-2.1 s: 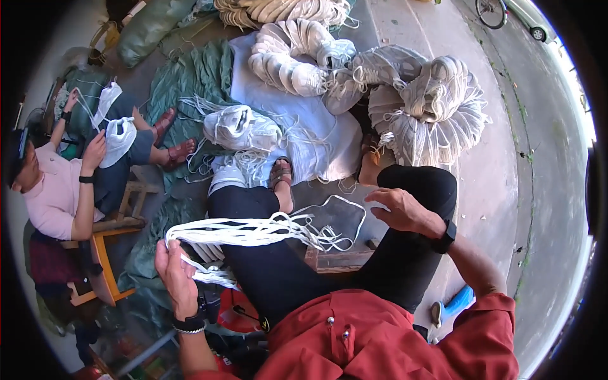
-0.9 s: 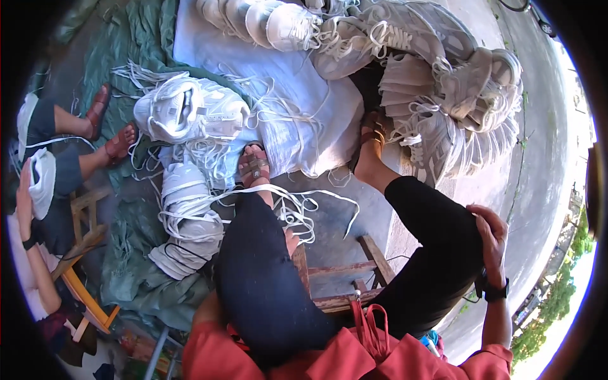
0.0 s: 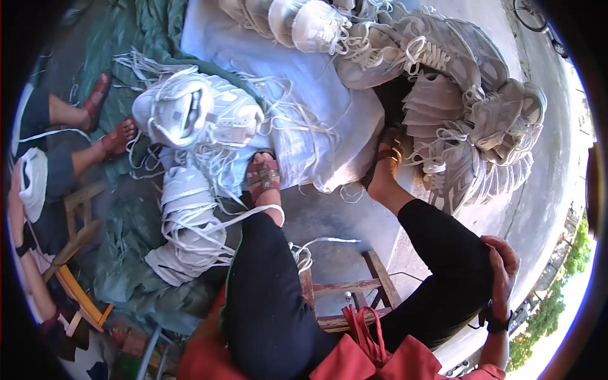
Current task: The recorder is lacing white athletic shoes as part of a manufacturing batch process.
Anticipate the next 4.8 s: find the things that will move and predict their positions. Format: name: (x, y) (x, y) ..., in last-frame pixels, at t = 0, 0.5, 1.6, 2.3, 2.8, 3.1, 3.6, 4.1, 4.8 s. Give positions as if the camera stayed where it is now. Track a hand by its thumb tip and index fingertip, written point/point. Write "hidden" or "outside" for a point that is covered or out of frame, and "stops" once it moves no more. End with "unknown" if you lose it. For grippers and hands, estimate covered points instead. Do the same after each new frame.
bundle of white shoelaces: (207, 237) (115, 283) hidden (351, 357) (360, 355) stops
curved stack of unlaced shoe uppers: (182, 260) (182, 260) (182, 260) (182, 260) (182, 260) (182, 260) (199, 241) (175, 222) (163, 237)
large stack of laced shoe uppers: (228, 114) (228, 114) (228, 114) (228, 114) (228, 114) (228, 114) (228, 114) (228, 114) (184, 111)
left hand: (270, 270)/(268, 265) (91, 319)/(90, 317) unknown

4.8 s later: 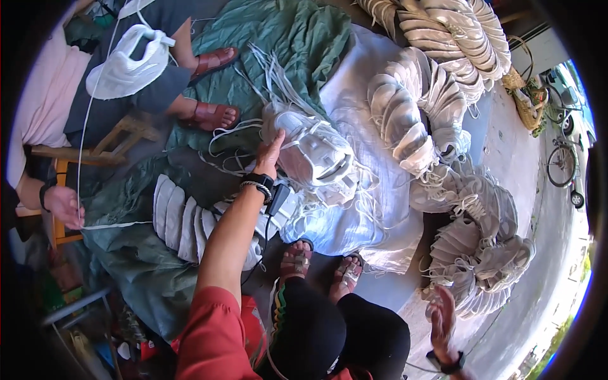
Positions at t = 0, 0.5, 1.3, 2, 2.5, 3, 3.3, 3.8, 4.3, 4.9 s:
large stack of laced shoe uppers: (295, 147) (303, 151) (311, 155) (325, 157) (390, 222) (371, 249) (383, 251) stops
small stack of white shoe uppers: (325, 157) (350, 164) (360, 153) (375, 151) (437, 213) (417, 248) (424, 248) (427, 238) (430, 240) (441, 245)
left hand: (281, 130)/(271, 138) (320, 148)/(291, 146) (272, 129)/(279, 132) (301, 131)/(310, 129) (377, 196)/(393, 203) (345, 241)/(343, 243) (348, 242)/(345, 246) (272, 251)/(274, 251) (275, 355)/(271, 325) (316, 371)/(317, 342)
right hand: (433, 311)/(437, 288) (390, 204)/(395, 189) (369, 183)/(376, 173) (396, 171)/(394, 159) (442, 243)/(450, 226) (429, 265)/(437, 257) (435, 272)/(431, 270) (424, 263)/(434, 255) (412, 268)/(425, 254) (426, 260)/(438, 254)

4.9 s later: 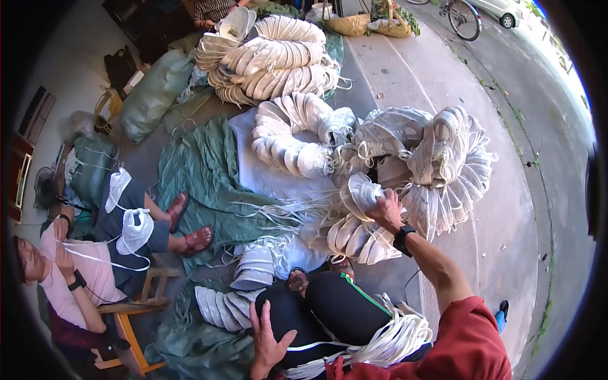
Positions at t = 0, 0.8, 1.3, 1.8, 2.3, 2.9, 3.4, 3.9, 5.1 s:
small stack of white shoe uppers: (363, 197) (399, 358) outside (362, 366) (341, 317) (342, 315) (351, 322) stops
single white shoelace: hidden hidden hidden hidden hidden hidden hidden (393, 369) outside
left hand: (296, 332)/(266, 302) (413, 356)/(405, 332) outside/(402, 373) (279, 310)/(322, 289) (339, 325)/(309, 296) (339, 325)/(328, 302) (348, 356)/(348, 343) outside/(367, 376) outside
right hand: (370, 214)/(378, 202) (447, 340)/(436, 331) (481, 359)/(486, 298) (396, 344)/(378, 301) (337, 300)/(353, 273) (313, 294)/(318, 263) (324, 297)/(334, 257) (398, 359)/(397, 346) (395, 341)/(394, 327)

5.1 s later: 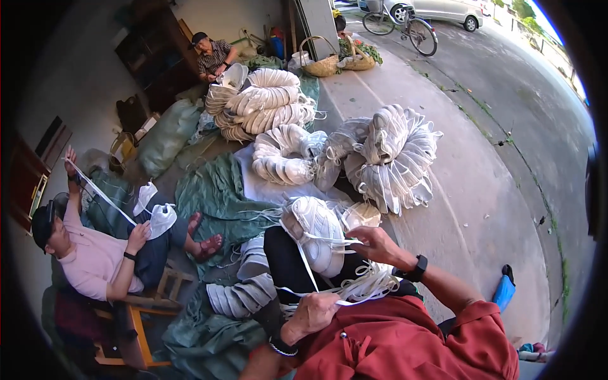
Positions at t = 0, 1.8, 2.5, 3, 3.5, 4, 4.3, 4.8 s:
single white shoelace: (318, 242) (276, 243) (293, 232) (293, 232) (302, 228) (322, 231) (322, 233) (310, 236)
left hand: (339, 303)/(338, 301) (251, 278)/(253, 274) (317, 257)/(328, 257) (295, 251)/(303, 254) (215, 281)/(218, 284) (202, 301)/(205, 306) (201, 303)/(204, 306) (262, 252)/(268, 253)
right hand: (353, 248)/(349, 236) (288, 196)/(292, 192) (310, 207)/(306, 196) (301, 221)/(290, 207) (368, 140)/(364, 140) (489, 131)/(488, 125) (516, 158)/(516, 154) (371, 203)/(369, 205)

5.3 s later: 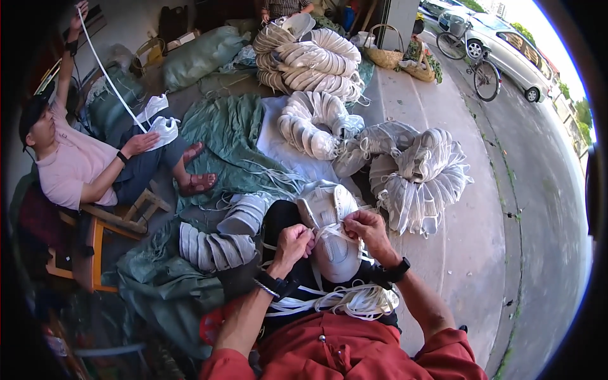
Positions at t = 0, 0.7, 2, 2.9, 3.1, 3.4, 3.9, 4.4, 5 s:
small stack of white shoe uppers: (332, 231) (332, 231) (335, 244) (329, 245) (330, 244) (331, 243) (334, 242) (334, 243) (335, 236)
single white shoelace: (331, 230) (331, 231) (310, 244) (303, 248) (302, 247) (304, 247) (308, 244) (315, 242) (341, 235)
left hand: (310, 230)/(312, 239) (313, 228)/(310, 230) (305, 234)/(310, 221) (305, 240)/(305, 231) (306, 241)/(305, 231) (306, 241)/(307, 229) (307, 235)/(307, 228) (307, 235)/(305, 231) (330, 227)/(330, 220)
right hand: (347, 222)/(346, 223) (347, 218)/(346, 214) (315, 218)/(307, 207) (308, 229)/(300, 205) (307, 229)/(299, 207) (309, 229)/(300, 205) (310, 230)/(300, 202) (309, 231)/(300, 200) (343, 216)/(335, 210)

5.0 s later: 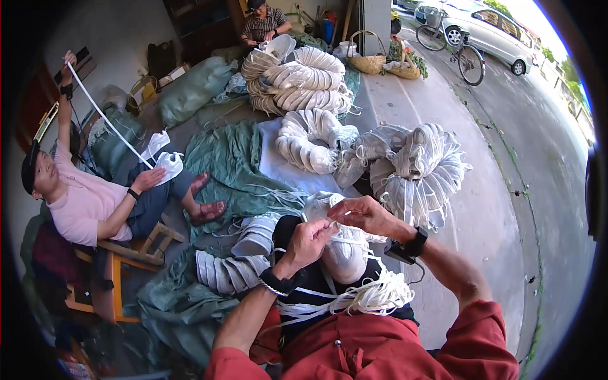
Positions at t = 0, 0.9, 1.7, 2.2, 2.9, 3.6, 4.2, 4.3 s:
single white shoelace: (339, 234) (341, 236) (337, 239) (280, 245) (331, 227) (332, 228) (342, 224) (343, 223)
left hand: (333, 231)/(333, 226) (338, 222)/(340, 226) (330, 222)/(328, 223) (223, 255)/(226, 256) (176, 287)/(180, 287) (172, 303)/(175, 300) (306, 234)/(308, 227) (307, 237)/(309, 229)
right hand: (342, 219)/(335, 215) (358, 223)/(342, 218) (343, 223)/(340, 218) (306, 248)/(309, 246) (418, 139)/(414, 142) (494, 143)/(491, 142) (510, 148)/(508, 146) (517, 154)/(515, 152)

